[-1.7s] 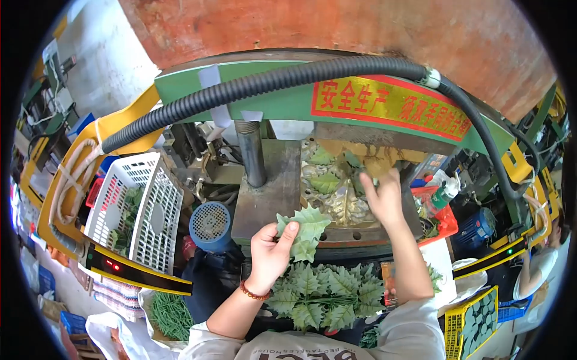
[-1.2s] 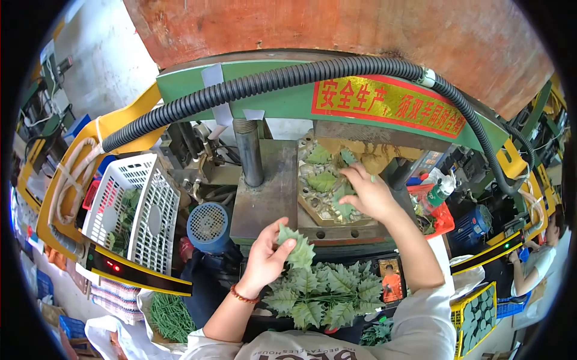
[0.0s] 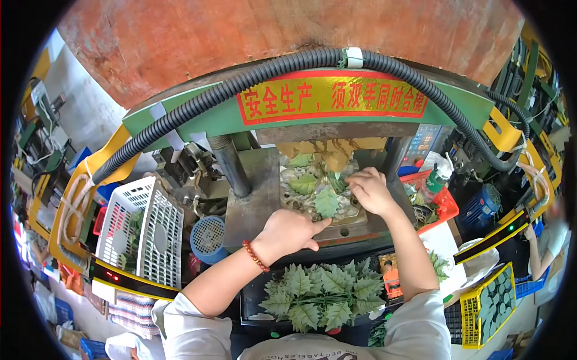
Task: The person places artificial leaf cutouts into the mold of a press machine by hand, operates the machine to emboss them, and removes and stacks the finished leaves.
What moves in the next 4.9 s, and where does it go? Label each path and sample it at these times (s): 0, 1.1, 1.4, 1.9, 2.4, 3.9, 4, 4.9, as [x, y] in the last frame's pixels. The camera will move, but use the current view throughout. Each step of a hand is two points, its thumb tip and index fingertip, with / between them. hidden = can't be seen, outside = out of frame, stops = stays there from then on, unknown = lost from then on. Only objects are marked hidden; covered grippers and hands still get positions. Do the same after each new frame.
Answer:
embossed leaf sprig: hidden [324, 200] [329, 305] [337, 299] [337, 299] hidden hidden hidden
left hand: [314, 243]/[323, 220] [290, 266]/[283, 270] [267, 322]/[261, 322] [276, 336]/[265, 338] [275, 332]/[268, 330] [305, 308]/[294, 296] [324, 306]/[315, 296] [300, 310]/[292, 310]
right hand: [353, 188]/[349, 182] [338, 184]/[340, 182] [351, 304]/[357, 299] [382, 317]/[393, 317] [388, 308]/[394, 308] [331, 315]/[346, 295] [302, 329]/[309, 311] [316, 308]/[314, 304]

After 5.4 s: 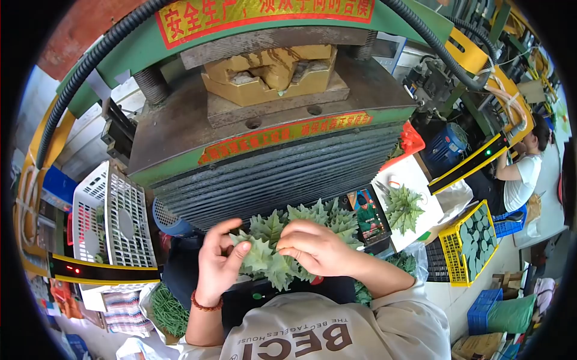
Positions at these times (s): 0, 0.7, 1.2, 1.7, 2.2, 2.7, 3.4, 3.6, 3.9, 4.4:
bunch of green leaf cutouts: [260, 255] [267, 265] [247, 218] [240, 190] [229, 177] [225, 177] [217, 201] [225, 201] [217, 208] [216, 206]
small green leaf cutout: hidden hidden [284, 212] hidden hidden hidden hidden [247, 99] [251, 99] [244, 102]
left hand: [249, 247]/[245, 232] [259, 258]/[258, 250] [236, 219]/[233, 214] [231, 198]/[230, 197] [222, 183]/[222, 182] [218, 182]/[218, 182] [209, 195]/[210, 192] [215, 196]/[216, 194] [210, 202]/[211, 200] [208, 202]/[208, 199]
right hand: [284, 249]/[279, 248] [284, 239]/[281, 233] [296, 191]/[290, 185] [268, 70]/[265, 65] [294, 75]/[292, 68] [243, 71]/[244, 68] [253, 90]/[251, 89] [256, 97]/[251, 97] [259, 96]/[255, 94] [255, 98]/[250, 94]

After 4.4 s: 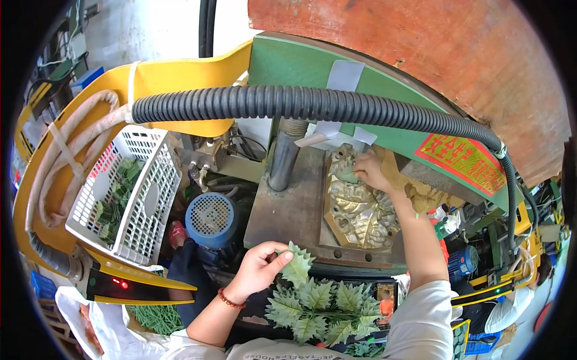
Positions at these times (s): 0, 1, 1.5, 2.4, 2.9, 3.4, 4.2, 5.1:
bunch of green leaf cutouts: [298, 265] [311, 277] [308, 263] [307, 272] [339, 268] [314, 262] [299, 241] [375, 230]
small green leaf cutout: [348, 175] [361, 178] stops
green leaf cutout: hidden [353, 212] [363, 206] stops
green leaf cutout: hidden hidden hidden hidden hidden [385, 211] [401, 218] [391, 215]
left hand: [291, 257]/[292, 255] [310, 266]/[311, 263] [295, 259]/[297, 249] [302, 263]/[306, 257] [338, 260]/[339, 231] [320, 263]/[315, 235] [302, 238]/[300, 224] [367, 248]/[373, 239]
right hand: [357, 176]/[354, 169] [348, 203]/[346, 199] [360, 175]/[362, 165] [398, 196]/[398, 190] [364, 236]/[366, 229] [385, 191]/[392, 181] [361, 285]/[363, 282] [395, 220]/[393, 208]

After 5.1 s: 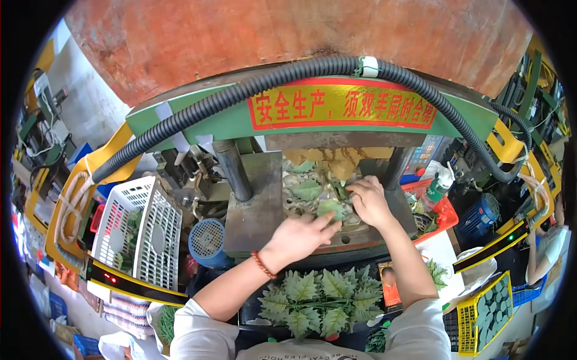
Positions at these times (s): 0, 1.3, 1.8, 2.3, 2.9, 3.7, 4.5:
bunch of green leaf cutouts: [330, 210] [327, 214] [327, 214] [327, 214] [328, 208] [344, 180] hidden
embossed leaf sprig: hidden hidden [323, 174] [357, 304] [322, 310] [322, 310] hidden
left hand: [323, 230]/[326, 219] [338, 188]/[336, 189] [315, 193]/[311, 197] [267, 234]/[267, 230] [315, 244]/[329, 226] [274, 340]/[263, 341] [302, 343]/[299, 340]
right hand: [357, 193]/[351, 182] [355, 179]/[349, 170] [349, 135]/[333, 127] [354, 306]/[352, 301] [383, 305]/[382, 299] [382, 327]/[393, 329] [343, 331]/[345, 320]

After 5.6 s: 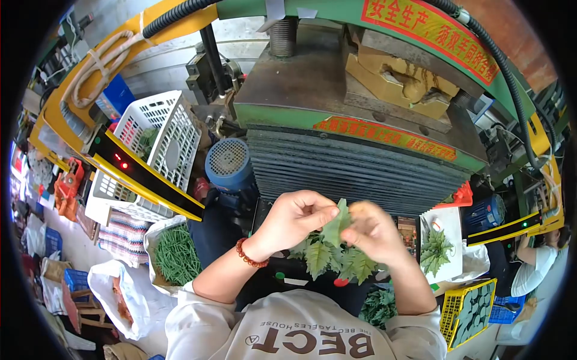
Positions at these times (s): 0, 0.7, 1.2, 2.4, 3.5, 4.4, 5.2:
bunch of green leaf cutouts: [335, 225] [334, 223] [311, 194] [338, 222] [311, 149] [323, 136] [304, 150]
left hand: [332, 216]/[332, 212] [321, 208]/[323, 201] [306, 194]/[304, 193] [332, 199]/[330, 196] [310, 146]/[302, 152] [316, 135]/[314, 137] [302, 145]/[302, 146]
right hand: [344, 233]/[345, 212] [356, 213]/[353, 207] [377, 237]/[375, 227] [361, 211]/[361, 207] [434, 97]/[422, 77] [352, 99]/[348, 95] [340, 111]/[337, 101]

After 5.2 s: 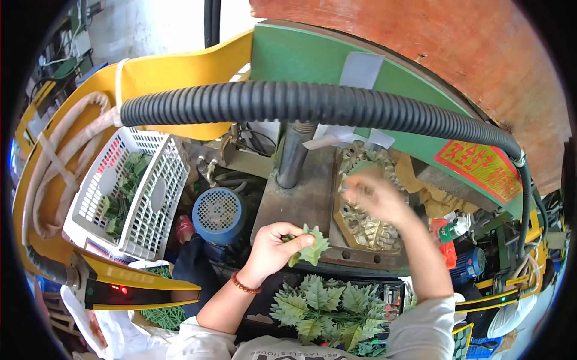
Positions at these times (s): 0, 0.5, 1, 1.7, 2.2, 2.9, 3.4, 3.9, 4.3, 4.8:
bunch of green leaf cutouts: [309, 246] [314, 250] [300, 258] [319, 265] [328, 264] [356, 270] [335, 271] [363, 295] [344, 269] hidden
small green leaf cutout: hidden hidden hidden hidden [377, 260] [405, 192] [405, 192] [405, 192] hidden hidden
large green leaf cutout: hidden hidden hidden hidden hidden hidden [380, 244] [383, 238] [383, 238] [377, 229]
left hand: [308, 241]/[307, 241] [306, 241]/[306, 241] [297, 250]/[298, 248] [321, 258]/[320, 257] [328, 257]/[329, 256] [355, 267]/[354, 262] [331, 261]/[331, 255] [365, 284]/[361, 280] [356, 252]/[357, 247] [367, 267]/[375, 246]
right hand: [350, 203]/[350, 191] [360, 202]/[359, 200] [371, 207]/[367, 202] [350, 278]/[351, 275] [381, 258]/[379, 254] [366, 275]/[365, 265] [383, 231]/[380, 225] [371, 284]/[372, 278] [416, 214]/[414, 218] [402, 218]/[399, 211]

